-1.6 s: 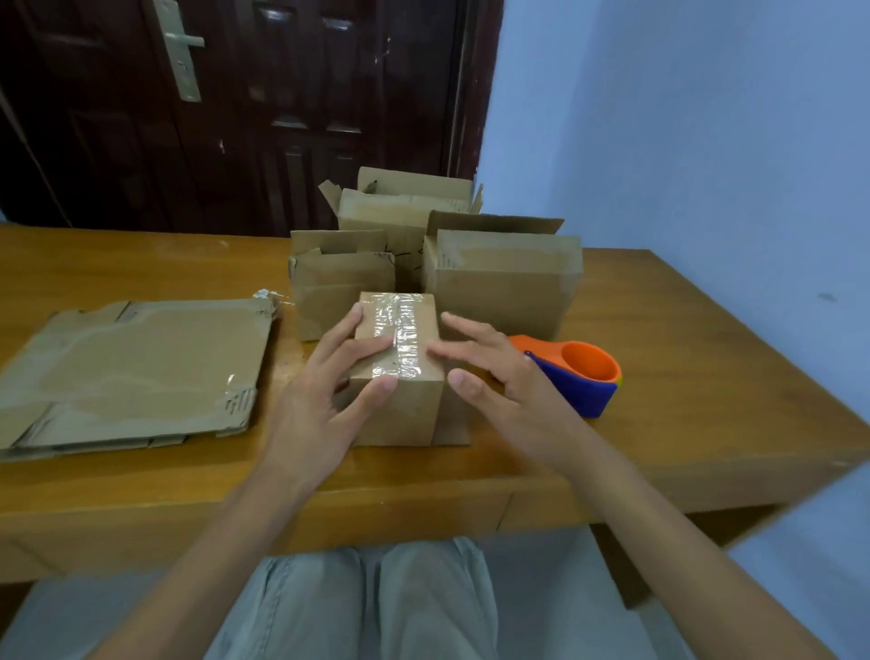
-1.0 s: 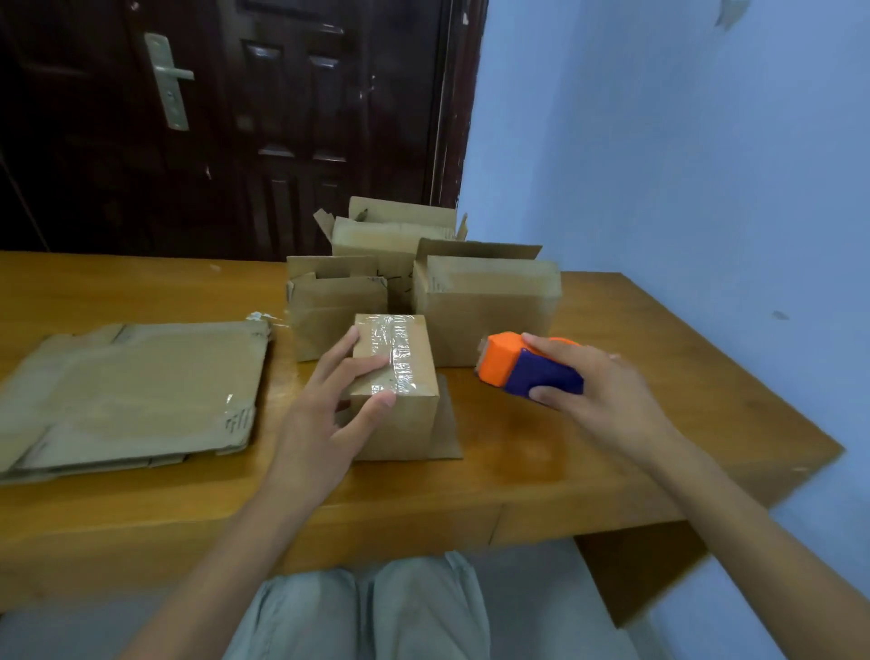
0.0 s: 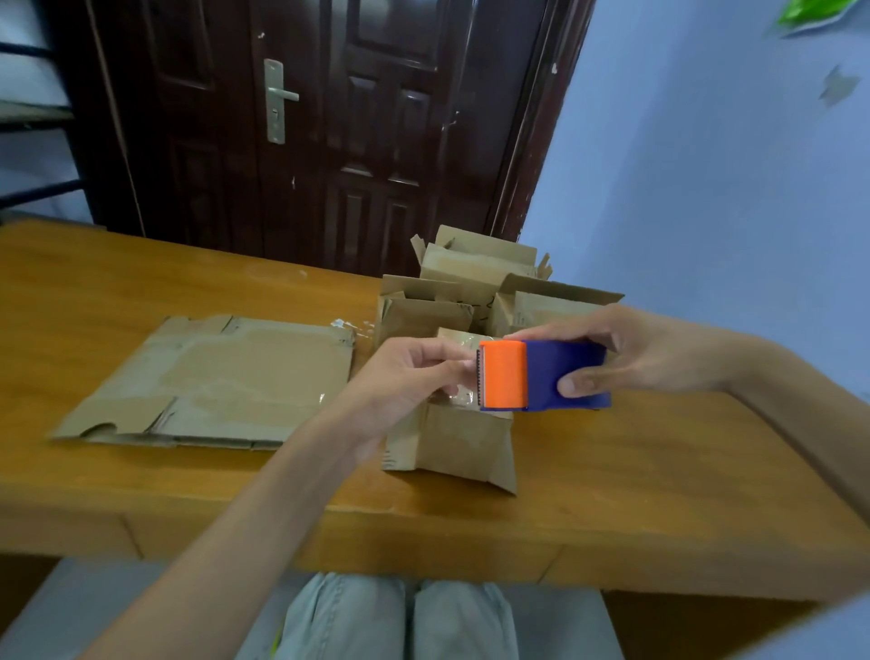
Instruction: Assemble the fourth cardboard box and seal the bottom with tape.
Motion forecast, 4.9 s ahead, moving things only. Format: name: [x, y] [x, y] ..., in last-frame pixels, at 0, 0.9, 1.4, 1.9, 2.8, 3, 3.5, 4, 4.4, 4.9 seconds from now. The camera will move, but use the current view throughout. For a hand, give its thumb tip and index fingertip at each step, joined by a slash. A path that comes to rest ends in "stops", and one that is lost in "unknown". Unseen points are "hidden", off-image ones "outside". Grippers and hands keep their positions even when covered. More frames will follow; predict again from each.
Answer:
small cardboard box with shiny tape: [462, 422] [462, 422] [462, 422] [462, 422] [462, 422] [466, 405] [470, 409] stops
orange and blue tape dispenser: [544, 376] [550, 390] [582, 400] [581, 419] [572, 424] [575, 422] [602, 409] [607, 412] [594, 415] [589, 417]
left hand: [477, 358]/[487, 367] [443, 391]/[443, 402] [430, 398]/[434, 407] [460, 391]/[452, 414] [467, 388]/[473, 380] [504, 436]/[500, 402] [504, 450]/[499, 403] [503, 446]/[500, 402] [504, 445]/[498, 402] [491, 403]/[506, 401]
right hand: [555, 386]/[509, 340] [540, 420]/[514, 364] [582, 433]/[544, 375] [584, 446]/[547, 389] [573, 448]/[544, 383] [570, 448]/[544, 382] [605, 428]/[567, 374] [608, 436]/[568, 379] [586, 429]/[549, 383] [583, 436]/[577, 380]

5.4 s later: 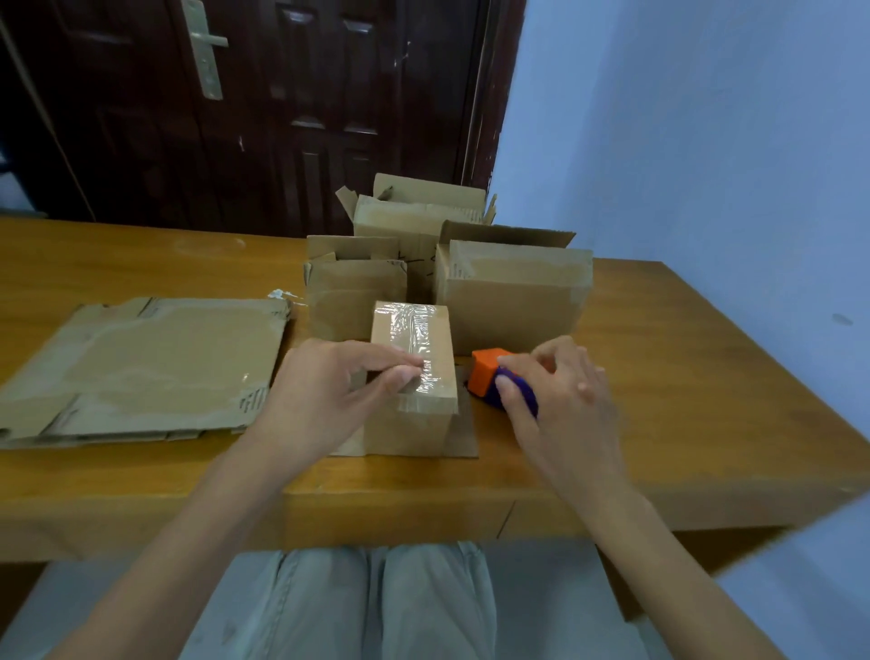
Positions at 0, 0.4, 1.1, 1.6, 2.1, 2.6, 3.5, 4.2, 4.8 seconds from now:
orange and blue tape dispenser: [511, 381] [549, 391] stops
left hand: [416, 369]/[424, 356] [383, 357]/[396, 338] [360, 377]/[384, 349] [363, 394]/[380, 355] [372, 398]/[384, 359] [384, 398]/[384, 357] [393, 393]/[383, 361] [397, 397]/[384, 360] [377, 406]/[382, 361]
right hand: [505, 376]/[505, 366] [446, 361]/[449, 396] [467, 372]/[456, 357] [463, 396]/[441, 363] [458, 402]/[441, 365] [446, 394]/[440, 365] [440, 396]/[439, 366] [426, 392]/[435, 370] [436, 388]/[439, 368]

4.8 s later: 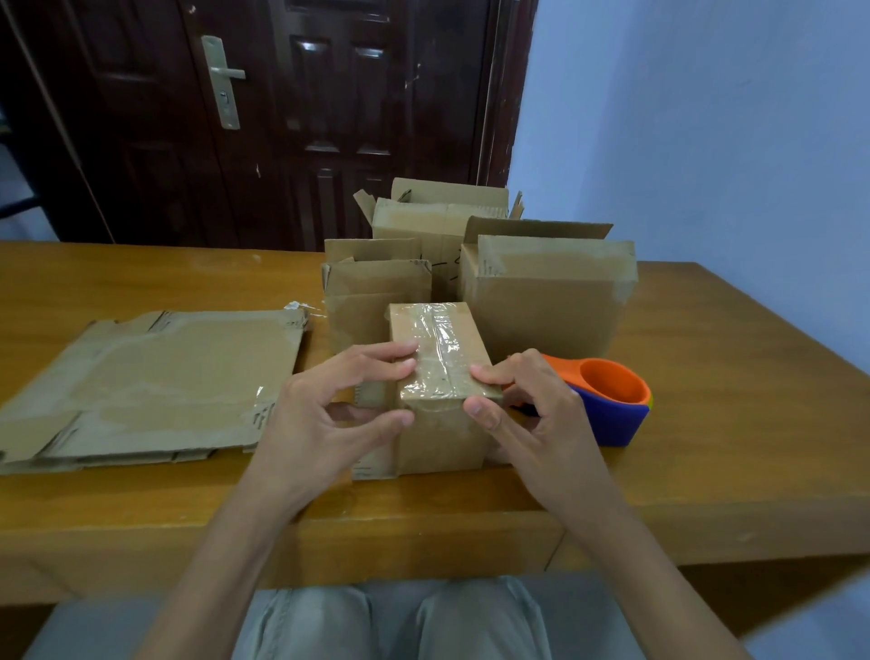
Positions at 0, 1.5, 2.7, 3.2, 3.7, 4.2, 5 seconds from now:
small cardboard box with shiny tape: [440, 389] [466, 362] [464, 370] [490, 315] [416, 364] [410, 395] [424, 403]
left hand: [408, 415]/[412, 364] [451, 379]/[439, 340] [451, 388]/[440, 344] [394, 320]/[446, 283] [354, 324]/[345, 255] [374, 337]/[354, 297] [316, 323]/[366, 315]
right hand: [475, 392]/[475, 372] [501, 363]/[499, 343] [500, 369]/[493, 350] [596, 286]/[564, 288] [516, 356]/[480, 372] [493, 383]/[492, 357] [529, 340]/[502, 374]

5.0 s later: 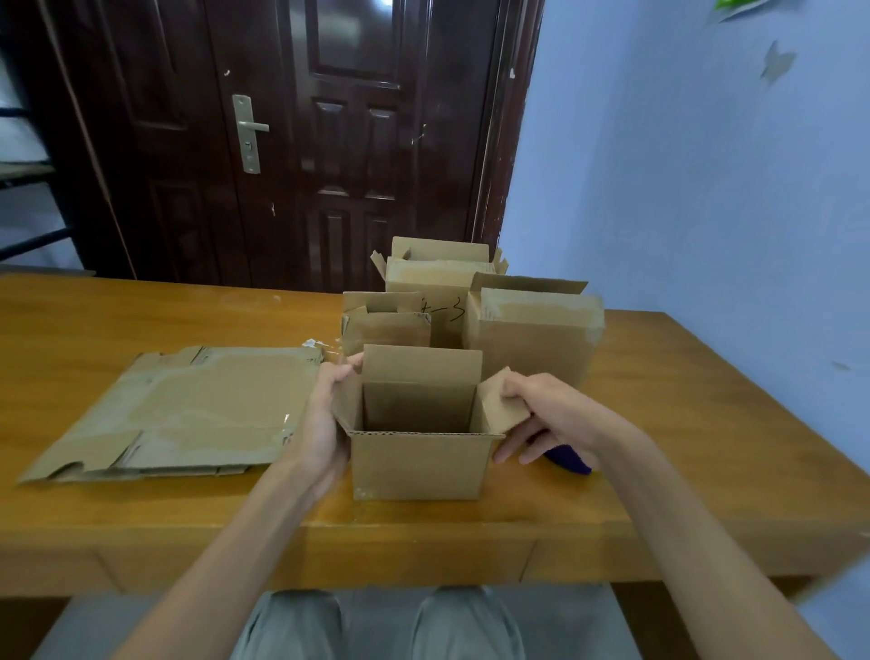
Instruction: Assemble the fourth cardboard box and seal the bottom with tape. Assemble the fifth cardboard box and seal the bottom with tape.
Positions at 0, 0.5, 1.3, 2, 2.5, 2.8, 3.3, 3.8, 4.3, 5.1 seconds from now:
small cardboard box with shiny tape: [421, 433] [418, 428] [421, 427] [413, 383] [427, 375] [427, 375] [427, 375] [430, 371] [452, 365] [452, 365]
worn cardboard box with notched flaps: [183, 412] [183, 412] [183, 412] [183, 412] [183, 412] [183, 412] [183, 412] [183, 412] [205, 409] [127, 356]
wide open cardboard box: [534, 333] [534, 333] [534, 333] [534, 333] [532, 331] [510, 329] [525, 328] stops
small open cardboard box: [385, 325] [385, 325] [385, 325] [385, 325] [379, 301] [397, 306] stops
left hand: [341, 368]/[378, 361] [323, 389]/[332, 373] [403, 434]/[360, 336] [382, 397]/[322, 310] [376, 367]/[351, 319] [375, 323]/[380, 318] [413, 416]/[361, 348] [380, 378]/[369, 353] [130, 411]/[83, 404] [9, 314]/[74, 335]
right hand: [504, 386]/[484, 411] [504, 394]/[513, 374] [465, 439]/[510, 346] [471, 364]/[503, 324] [563, 304]/[583, 316] [534, 316]/[562, 320] [466, 385]/[514, 338] [453, 379]/[506, 339] [267, 417]/[297, 379] [230, 346]/[280, 300]

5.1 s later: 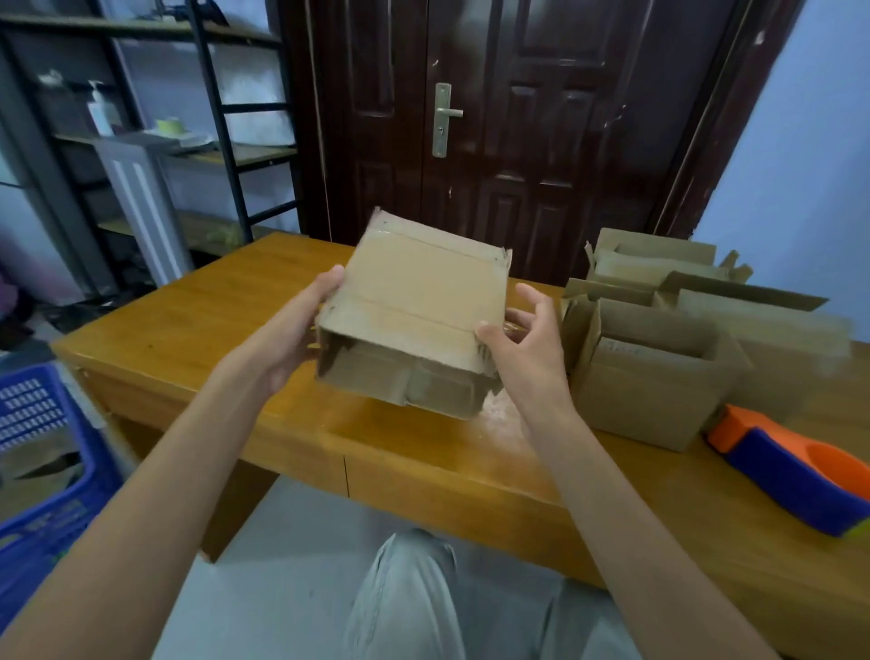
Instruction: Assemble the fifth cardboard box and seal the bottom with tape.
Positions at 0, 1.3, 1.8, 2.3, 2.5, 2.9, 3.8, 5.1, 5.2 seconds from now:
worn cardboard box with notched flaps: [415, 313] [617, 384] [670, 408] [663, 407] [657, 405] [702, 394] [674, 395] [655, 409] [657, 416]
left hand: [343, 268]/[364, 289] [556, 385]/[524, 329] [602, 432]/[560, 336] [605, 436]/[564, 343] [604, 444]/[555, 349] [603, 475]/[599, 339] [599, 455]/[573, 346] [596, 449]/[565, 362] [588, 457]/[564, 370]
right hand: [481, 318]/[523, 281] [709, 489]/[742, 389] [783, 450]/[738, 438] [728, 432]/[717, 394] [714, 459]/[712, 404] [709, 484]/[732, 409] [689, 472]/[728, 402] [663, 507]/[705, 410] [676, 497]/[710, 409]

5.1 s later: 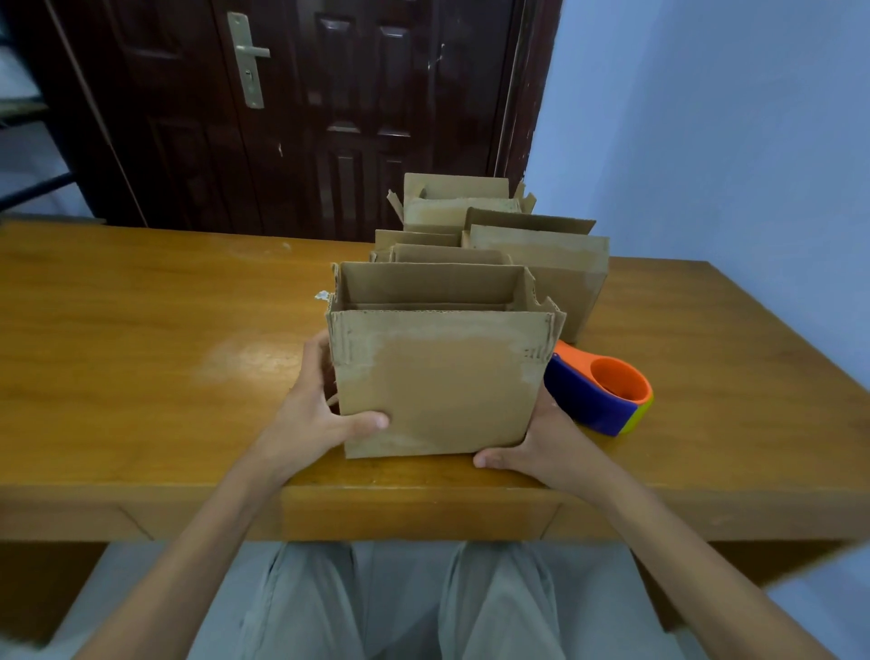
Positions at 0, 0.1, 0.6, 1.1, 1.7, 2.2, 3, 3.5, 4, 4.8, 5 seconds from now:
worn cardboard box with notched flaps: [438, 367] [440, 374] [439, 377] [446, 374] [444, 373] [444, 376] [446, 383] stops
left hand: [397, 420]/[355, 333] [392, 429]/[361, 341] [392, 434]/[363, 350] [405, 375]/[353, 284] [367, 354]/[354, 278] [336, 298]/[352, 275] [386, 314]/[383, 300] [404, 369]/[380, 294] [389, 351]/[382, 302] [330, 333]/[367, 302] [350, 338]/[346, 286]
right hand: [469, 458]/[501, 352] [473, 447]/[504, 350] [483, 396]/[503, 334] [488, 395]/[521, 318] [546, 335]/[533, 351] [537, 364]/[535, 353] [543, 298]/[513, 286] [514, 306]/[486, 280] [507, 337]/[502, 307] [582, 347]/[545, 287] [536, 336]/[522, 321]

